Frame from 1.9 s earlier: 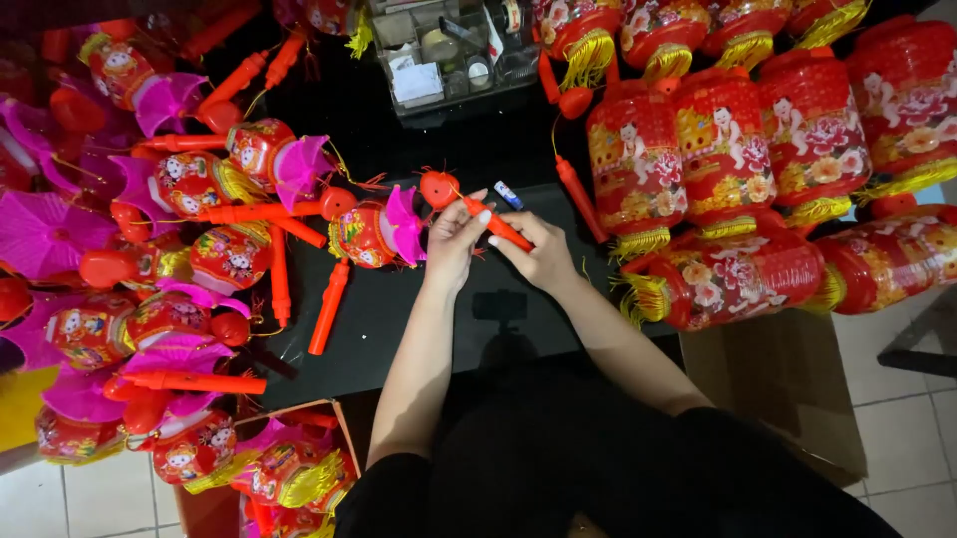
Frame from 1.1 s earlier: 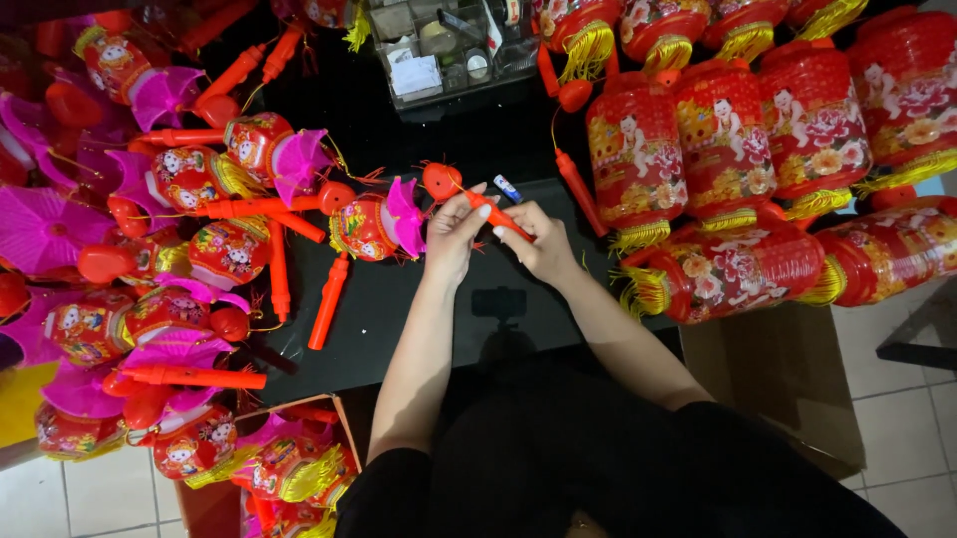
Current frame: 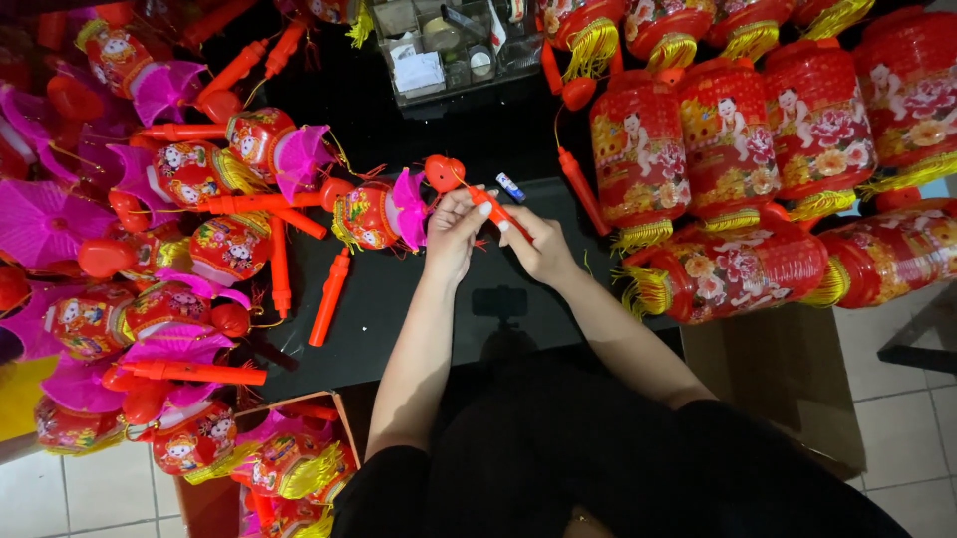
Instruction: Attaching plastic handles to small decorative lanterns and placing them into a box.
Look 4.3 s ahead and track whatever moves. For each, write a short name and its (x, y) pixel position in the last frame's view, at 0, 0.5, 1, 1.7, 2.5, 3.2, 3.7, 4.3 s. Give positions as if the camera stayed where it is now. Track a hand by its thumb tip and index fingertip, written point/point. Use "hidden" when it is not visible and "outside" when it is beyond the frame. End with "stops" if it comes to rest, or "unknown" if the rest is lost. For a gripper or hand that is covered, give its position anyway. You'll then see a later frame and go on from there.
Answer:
left hand: (488, 207)/(480, 187) (487, 207)/(487, 191) (493, 211)/(491, 197) stops

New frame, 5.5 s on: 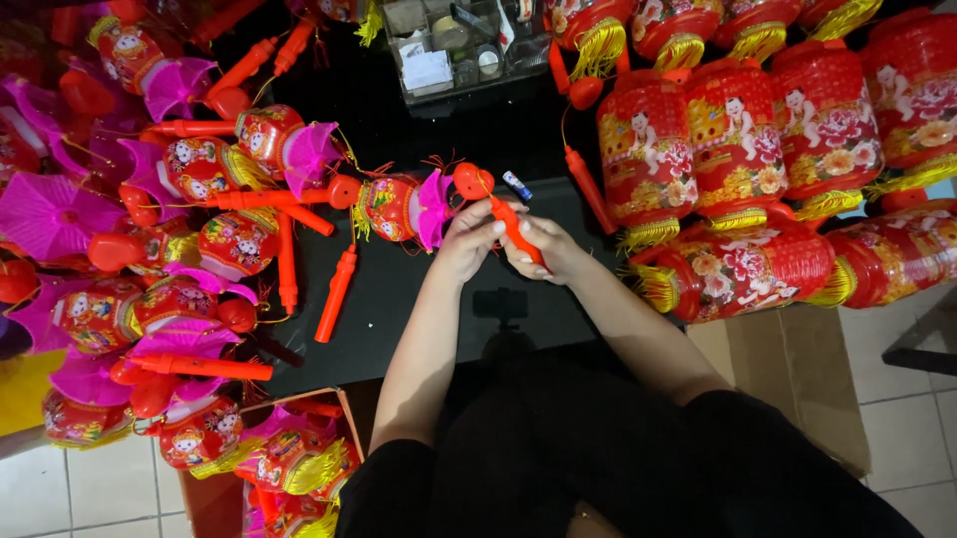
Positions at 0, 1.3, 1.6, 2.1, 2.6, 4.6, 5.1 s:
small red lantern with magenta roof: (401, 208) (401, 208) (401, 208) (507, 234) (396, 360) (337, 479) (337, 479)
red plastic lantern handle: (513, 229) (503, 211) (505, 212) (552, 195) (456, 245) (294, 527) (294, 527)
left hand: (509, 223)/(515, 196) (478, 206)/(479, 187) (487, 213)/(488, 188) (462, 314)/(396, 244) (400, 366)/(356, 319) (272, 506)/outside (235, 429)/(160, 489)
right hand: (520, 224)/(494, 229) (519, 229)/(520, 215) (510, 233)/(519, 216) (546, 239)/(542, 209) (450, 285)/(426, 283) unknown

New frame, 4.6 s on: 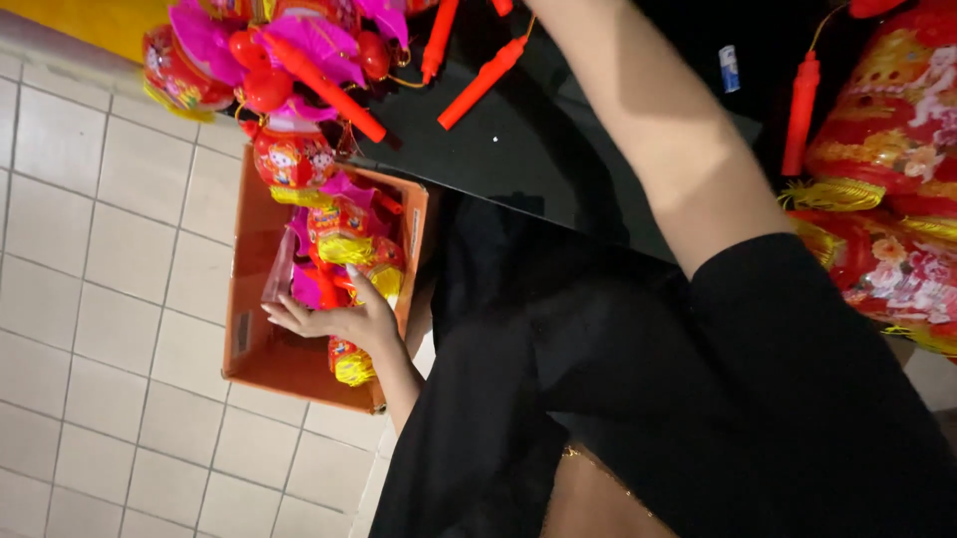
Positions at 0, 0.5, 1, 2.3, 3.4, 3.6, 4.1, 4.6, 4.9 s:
small red lantern with magenta roof: hidden hidden (747, 122) (635, 121) (647, 111) (660, 102) (663, 105) (703, 66) (700, 62)
red plastic lantern handle: hidden hidden outside (780, 78) (775, 90) (784, 89) (789, 95) (807, 93) (774, 99)
left hand: (349, 262)/(280, 291) (351, 169)/(265, 187) (405, 179)/(306, 206) (673, 59)/(715, 68) (699, 67)/(724, 68) (702, 67)/(721, 54) (665, 80)/(682, 81) (700, 97)/(720, 28) (742, 133)/(745, 72)

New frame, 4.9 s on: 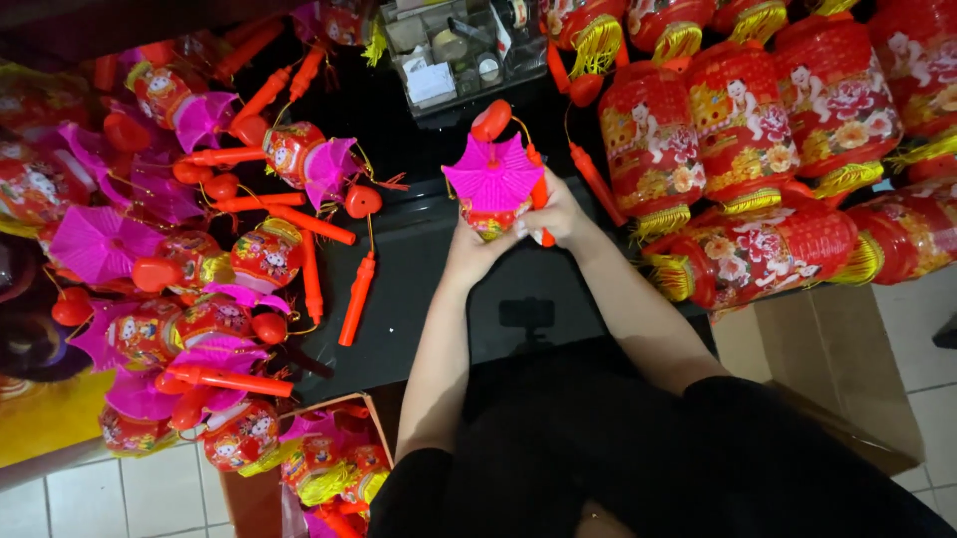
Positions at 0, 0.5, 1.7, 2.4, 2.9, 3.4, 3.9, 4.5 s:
small red lantern with magenta roof: (493, 188) (506, 178) (483, 201) (486, 204) (494, 192) (491, 193) (515, 167) (479, 227)
red plastic lantern handle: (540, 194) (552, 189) (532, 200) (530, 209) (535, 209) (534, 207) (551, 190) (524, 215)
left hand: (528, 232)/(502, 196) (514, 219)/(511, 213) (519, 251)/(487, 199) (520, 249)/(500, 213) (517, 257)/(508, 228) (504, 239)/(498, 249) (496, 231)/(505, 243) (441, 229)/(454, 182)
right hand: (512, 222)/(508, 170) (524, 210)/(522, 171) (509, 223)/(497, 180) (512, 220)/(497, 187) (519, 210)/(501, 175) (516, 210)/(500, 175) (541, 177)/(536, 167) (512, 234)/(492, 195)

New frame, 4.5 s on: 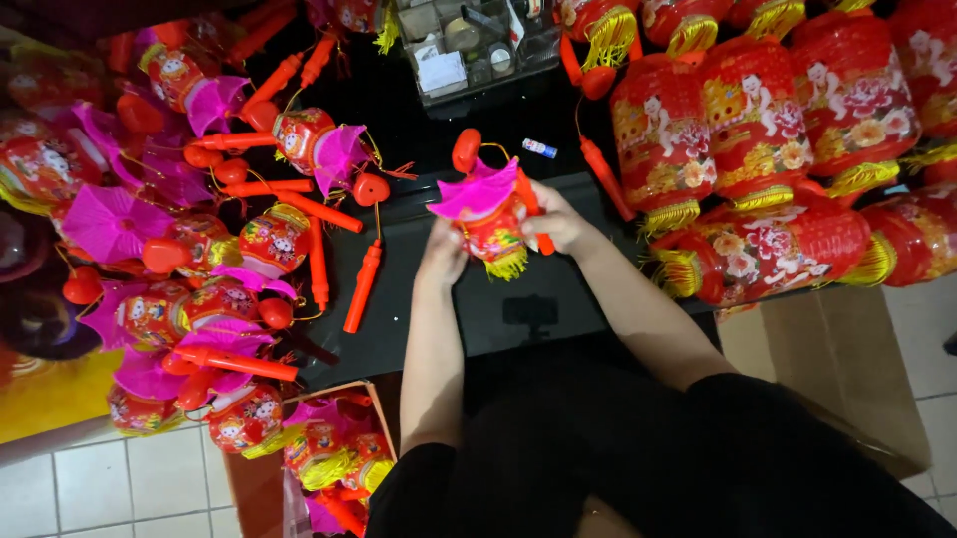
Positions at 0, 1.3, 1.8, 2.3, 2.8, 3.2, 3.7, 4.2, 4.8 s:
small red lantern with magenta roof: (487, 220) (511, 197) (481, 198) (498, 190) (483, 200) (508, 261) (532, 295) (509, 252) (497, 258)
red plastic lantern handle: (532, 209) (549, 180) (543, 190) (547, 193) (539, 199) (572, 264) (589, 319) (560, 277) (552, 290)
left hand: (450, 220)/(464, 174) (477, 208)/(479, 190) (462, 214)/(465, 185) (463, 212)/(469, 182) (501, 233)/(479, 189) (524, 292)/(504, 222) (526, 305)/(536, 318) (531, 282)/(499, 240) (489, 264)/(483, 247)
right hand: (520, 228)/(502, 188) (536, 183)/(518, 168) (524, 201)/(515, 183) (532, 204)/(515, 178) (516, 218)/(507, 180) (538, 276)/(532, 212) (579, 326)/(562, 310) (525, 311)/(524, 248) (529, 305)/(529, 300)

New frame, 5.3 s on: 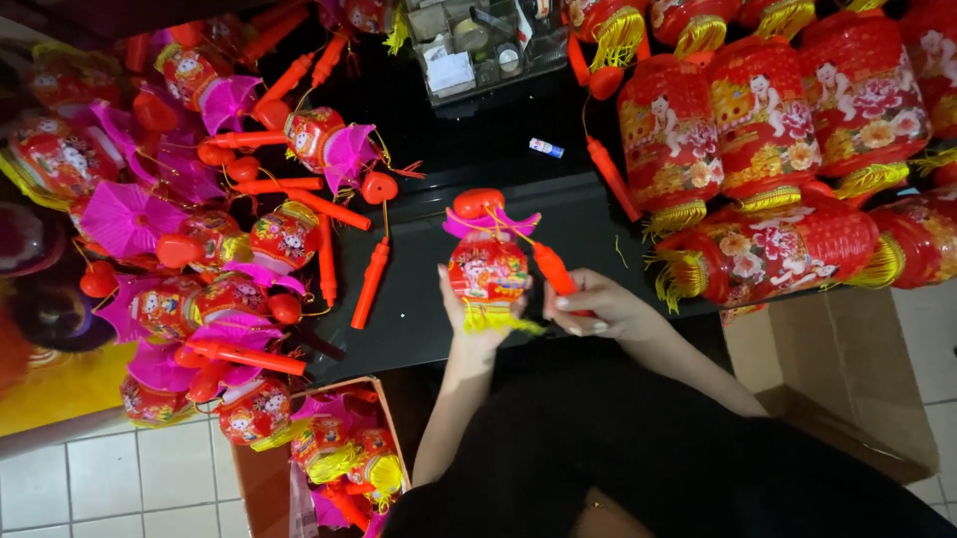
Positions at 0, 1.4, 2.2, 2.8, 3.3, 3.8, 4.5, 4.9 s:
small red lantern with magenta roof: (487, 269) (424, 206) stops
red plastic lantern handle: (558, 278) (566, 256) (533, 222) (539, 212) (540, 210) (526, 214) (509, 226) (520, 223)
blue and white battery: (546, 148) (546, 148) (546, 148) (546, 148) (546, 148) (546, 148) (523, 162) (540, 170)
left hand: (442, 271)/(500, 258) (509, 282)/(518, 288) (492, 196)/(502, 190) (503, 206)/(505, 189) (502, 203)/(504, 189) (513, 202)/(505, 202) (509, 203)/(504, 206) (524, 212)/(509, 214)
right hand: (557, 303)/(551, 312) (571, 245)/(543, 235) (566, 233)/(558, 231) (570, 224)/(567, 209) (570, 222)/(570, 201) (542, 237)/(541, 216) (530, 164)/(525, 133) (544, 174)/(545, 140)

